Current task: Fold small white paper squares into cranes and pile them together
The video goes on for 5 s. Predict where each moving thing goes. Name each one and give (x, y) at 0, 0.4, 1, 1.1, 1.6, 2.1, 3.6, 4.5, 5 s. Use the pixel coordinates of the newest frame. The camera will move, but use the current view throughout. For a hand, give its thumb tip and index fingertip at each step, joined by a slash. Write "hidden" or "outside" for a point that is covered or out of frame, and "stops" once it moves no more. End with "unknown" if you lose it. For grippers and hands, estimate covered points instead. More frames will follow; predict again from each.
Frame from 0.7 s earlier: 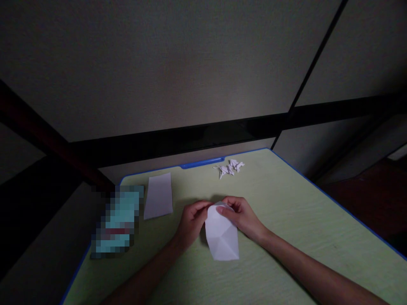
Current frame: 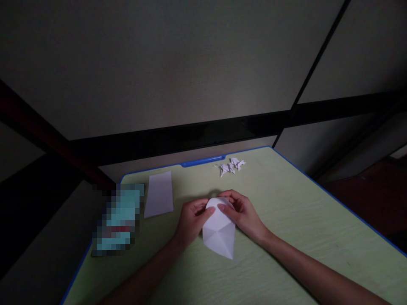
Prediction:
creased white origami paper: (219, 229) (218, 229) (220, 230) (220, 230) (218, 227) (221, 235) (227, 227) (228, 222) (228, 222)
left hand: (216, 209)/(217, 204) (215, 209)/(214, 203) (211, 208)/(214, 205) (211, 205)/(213, 206) (214, 206)/(213, 211) (217, 210)/(216, 219) (217, 207)/(211, 221) (215, 207)/(213, 210) (214, 207)/(212, 209)
right hand: (219, 206)/(219, 198) (227, 208)/(217, 202) (229, 207)/(219, 210) (229, 208)/(219, 212) (233, 200)/(224, 194) (221, 208)/(225, 216) (221, 220)/(219, 200) (226, 210)/(225, 197) (225, 211)/(225, 197)

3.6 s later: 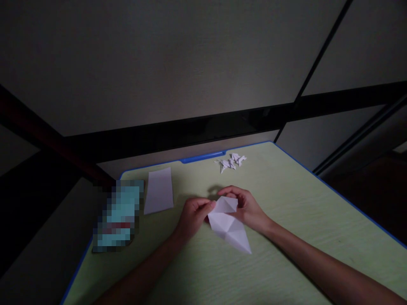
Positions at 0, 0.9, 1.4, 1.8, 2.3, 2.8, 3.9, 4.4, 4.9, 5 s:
left hand: (217, 203)/(212, 217) (216, 203)/(214, 206) (215, 203)/(212, 205) (215, 203)/(209, 198) (214, 204)/(215, 202) (214, 204)/(215, 203) (215, 205)/(215, 196) stops
right hand: (222, 216)/(220, 197) (227, 206)/(226, 193) (225, 207)/(225, 193) (226, 206)/(221, 189) (219, 205)/(220, 192) (220, 206)/(219, 193) (222, 207)/(221, 191) (236, 208)/(224, 202) (224, 212)/(224, 207) (227, 211)/(225, 207)

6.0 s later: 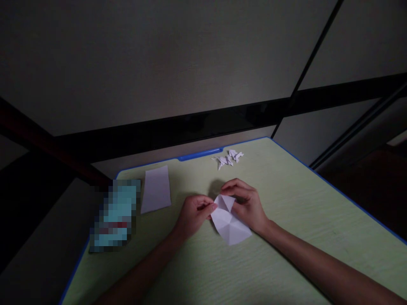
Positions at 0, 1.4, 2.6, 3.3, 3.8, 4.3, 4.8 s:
creased white origami paper: (229, 220) (228, 218) (226, 212) (224, 220) (223, 218) (223, 217) (221, 212)
left hand: (218, 206)/(217, 209) (214, 207)/(215, 216) (213, 202)/(211, 206) (214, 206)/(212, 208) (214, 201)/(213, 205) (213, 199)/(214, 203) (211, 199)/(210, 201)
right hand: (229, 199)/(220, 198) (224, 202)/(218, 204) (228, 195)/(223, 188) (224, 204)/(215, 199) (223, 204)/(211, 202) (223, 204)/(211, 199) (223, 196)/(217, 192)

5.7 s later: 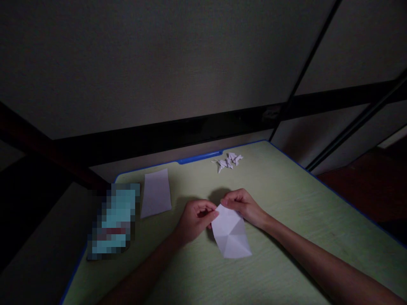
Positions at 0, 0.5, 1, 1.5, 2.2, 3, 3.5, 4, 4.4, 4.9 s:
creased white origami paper: (229, 231) (227, 225) (225, 217) (226, 220) (224, 230) (222, 229) (221, 230) (222, 233) (223, 226) (215, 204)
left hand: (221, 215)/(218, 215) (216, 211)/(214, 212) (213, 206)/(212, 208) (216, 206)/(215, 208) (221, 211)/(219, 209) (217, 207)/(216, 212) (218, 208)/(215, 213) (217, 203)/(211, 215) (220, 209)/(210, 221) (203, 195)/(204, 207)
right hand: (221, 202)/(227, 214) (221, 204)/(224, 210) (222, 202)/(219, 205) (222, 206)/(223, 210) (220, 208)/(227, 220) (217, 211)/(229, 218) (217, 213)/(228, 220) (218, 214)/(229, 220) (216, 208)/(221, 214) (219, 211)/(221, 200)

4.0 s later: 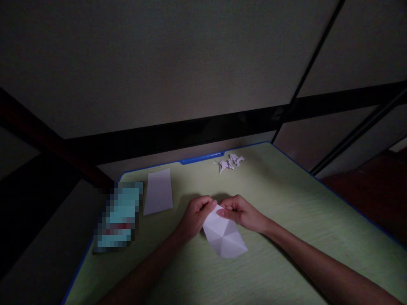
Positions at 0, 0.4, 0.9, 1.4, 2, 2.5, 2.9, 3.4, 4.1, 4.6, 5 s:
creased white origami paper: (222, 232) (223, 226) (215, 203) (221, 203) (221, 194) (218, 200) (217, 203) (219, 197) (217, 201) (216, 205) (217, 210)
left hand: (218, 202)/(212, 214) (220, 209)/(210, 220) (204, 195)/(204, 206) (210, 201)/(206, 211) (221, 207)/(219, 198) (217, 200)/(217, 206) (214, 198)/(217, 207) (215, 198)/(216, 208) (209, 198)/(212, 204) (211, 199)/(210, 202) (215, 205)/(214, 205)
right hand: (218, 213)/(228, 220) (216, 208)/(221, 214) (219, 210)/(221, 200) (227, 192)/(229, 179) (225, 194)/(227, 198) (222, 197)/(222, 199) (221, 198)/(219, 200) (220, 200)/(224, 195) (215, 202)/(219, 197) (219, 199)/(221, 194) (226, 203)/(218, 200)

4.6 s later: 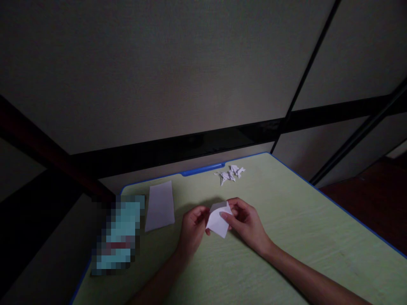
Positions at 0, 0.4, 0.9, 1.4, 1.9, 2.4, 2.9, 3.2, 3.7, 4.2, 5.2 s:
creased white origami paper: (219, 219) (220, 226) (219, 224) (219, 228) (220, 229) (221, 223) (220, 223) (221, 223) (224, 218) (221, 220) (220, 218)
left hand: (214, 213)/(213, 216) (218, 220)/(217, 220) (214, 223)/(215, 218) (214, 223)/(211, 213) (216, 218)/(216, 218) (217, 222)/(215, 216) (212, 224)/(219, 207) (210, 222)/(218, 213) (216, 220)/(212, 210) (219, 218)/(217, 221) (218, 216)/(217, 219)
right hand: (222, 214)/(223, 208) (229, 218)/(221, 215) (225, 223)/(217, 216) (225, 219)/(218, 221) (221, 225)/(225, 225) (222, 220)/(223, 216) (223, 219)/(221, 208) (225, 220)/(221, 211) (223, 214)/(227, 211) (221, 217)/(221, 210) (224, 212)/(219, 209)

